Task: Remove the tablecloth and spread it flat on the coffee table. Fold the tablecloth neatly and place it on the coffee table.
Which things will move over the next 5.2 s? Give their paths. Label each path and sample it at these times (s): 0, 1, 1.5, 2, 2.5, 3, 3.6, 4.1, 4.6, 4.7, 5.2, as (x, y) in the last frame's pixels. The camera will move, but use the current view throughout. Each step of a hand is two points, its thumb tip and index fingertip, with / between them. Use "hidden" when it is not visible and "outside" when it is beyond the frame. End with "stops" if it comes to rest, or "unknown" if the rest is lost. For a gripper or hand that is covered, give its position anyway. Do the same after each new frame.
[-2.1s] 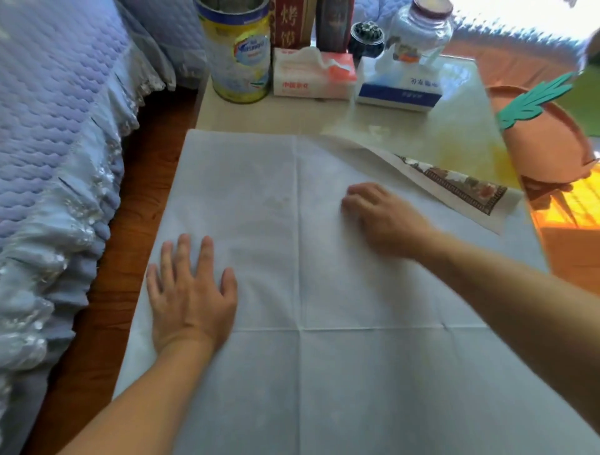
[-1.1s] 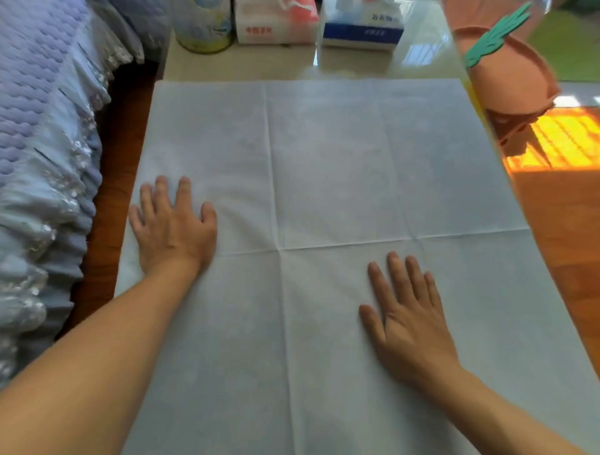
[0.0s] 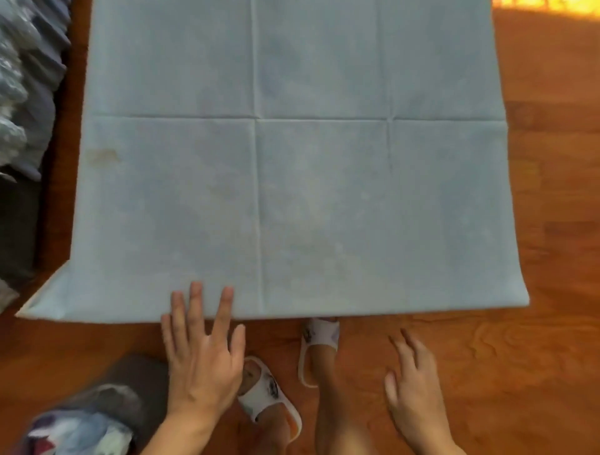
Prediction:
floral tablecloth with white backing: (305, 122) (356, 208) (336, 272) (351, 311) (361, 341) outside (324, 368) (421, 285) hidden hidden outside
left hand: (239, 330)/(221, 290) outside/(371, 454) outside/(353, 439) outside outside unknown
right hand: (391, 373)/(387, 341) (534, 420)/(517, 398) outside/(576, 411) outside outside unknown

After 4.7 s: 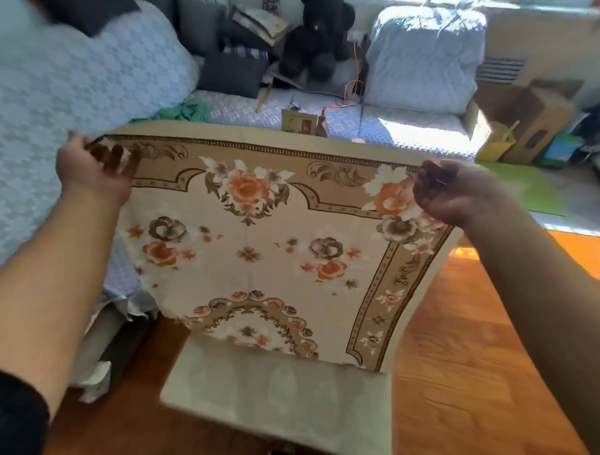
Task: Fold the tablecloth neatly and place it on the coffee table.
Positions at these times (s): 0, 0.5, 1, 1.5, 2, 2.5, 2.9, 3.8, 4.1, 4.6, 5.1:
floral tablecloth with white backing: (272, 253) (288, 244) (298, 263) (290, 278) (290, 278) (291, 274) (296, 260) (302, 247) (305, 243) (309, 237) (313, 232)
left hand: (82, 143)/(92, 157) (196, 128)/(210, 130) (344, 295)/(335, 292) (386, 328)/(371, 330) (411, 306)/(399, 312) (384, 236)/(367, 235) stops
right hand: (439, 166)/(424, 163) (412, 176)/(402, 175) (366, 174)/(358, 178) (391, 249)/(383, 245) (395, 210)/(390, 210) (365, 209)/(369, 209) (367, 198)/(366, 197) (371, 200)/(373, 198) stops

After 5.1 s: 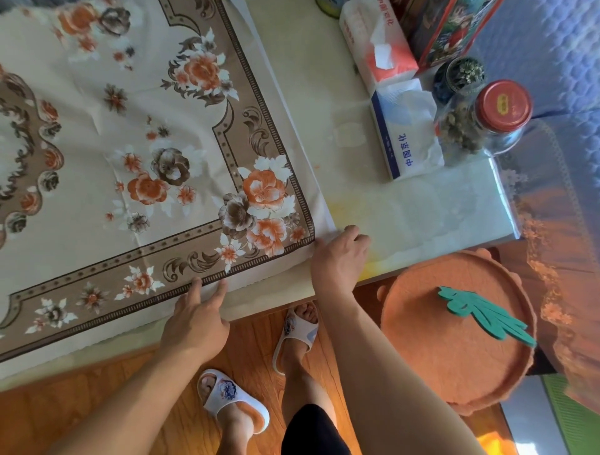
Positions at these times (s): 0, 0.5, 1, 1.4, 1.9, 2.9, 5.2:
floral tablecloth with white backing: (122, 155) (127, 154) (129, 158) (152, 163) (169, 153) (138, 153) hidden
left hand: (222, 313)/(221, 272) (224, 311)/(223, 272) (223, 311)/(224, 275) (320, 229)/(341, 204) (319, 216)/(324, 212) (235, 275)/(254, 283) unknown
right hand: (327, 243)/(339, 238) (330, 239)/(338, 235) (397, 207)/(393, 207) (396, 228)/(390, 229) (391, 227)/(385, 228) (319, 233)/(320, 242) unknown

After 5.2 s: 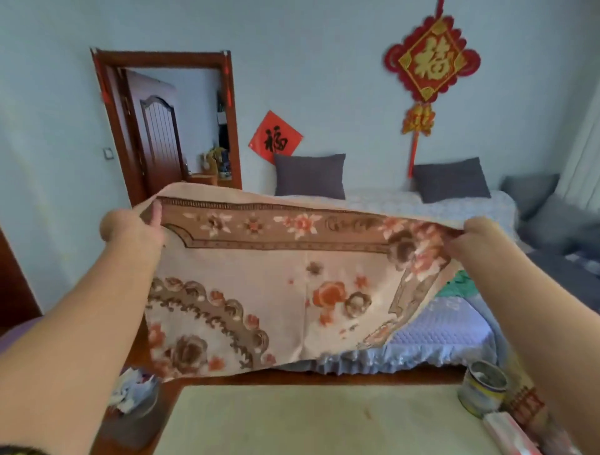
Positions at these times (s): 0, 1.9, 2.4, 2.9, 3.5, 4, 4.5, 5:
floral tablecloth with white backing: (277, 281) outside outside outside outside outside outside outside
left hand: (126, 206)/(137, 206) outside outside outside outside outside outside outside
right hand: (461, 198)/(451, 212) outside outside outside outside outside outside outside

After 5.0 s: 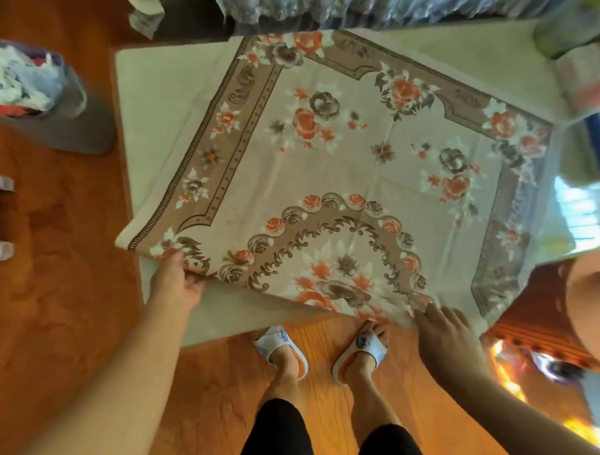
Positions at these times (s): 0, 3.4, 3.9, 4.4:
floral tablecloth with white backing: (361, 183) (337, 184) (386, 224) (449, 260)
left hand: (193, 250)/(193, 248) (232, 355)/(227, 349) (245, 392)/(253, 384) (199, 329)/(220, 336)
right hand: (438, 345)/(428, 324) (492, 262)/(497, 267) (561, 330)/(560, 326) outside

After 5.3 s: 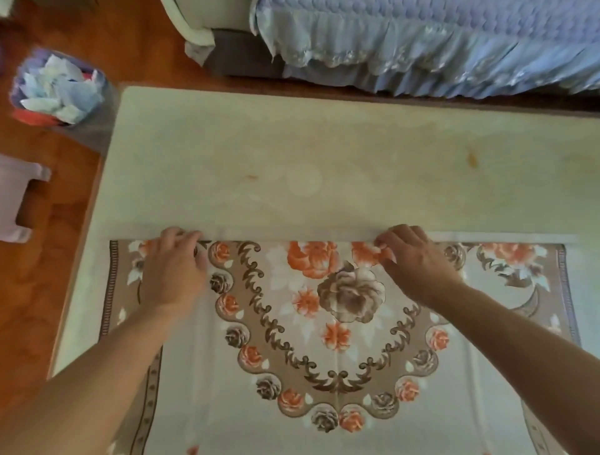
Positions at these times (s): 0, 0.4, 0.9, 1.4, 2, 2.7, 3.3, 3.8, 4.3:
floral tablecloth with white backing: (337, 347) (336, 340) (335, 337) (332, 333) stops
left hand: (200, 255)/(198, 236) (202, 234)/(200, 237) (196, 236)/(197, 230) (248, 301)/(235, 270) (148, 269)/(129, 239) (153, 425)/(141, 383) (186, 418)/(173, 379) (111, 423)/(62, 433) (120, 442)/(127, 438)
right hand: (383, 259)/(382, 245) (392, 241)/(400, 241) (398, 236)/(403, 235) (299, 282)/(309, 248) (266, 278)/(279, 245) (183, 392)/(184, 350) (431, 435)/(443, 394) (377, 393)/(399, 360) (295, 396)/(310, 354)

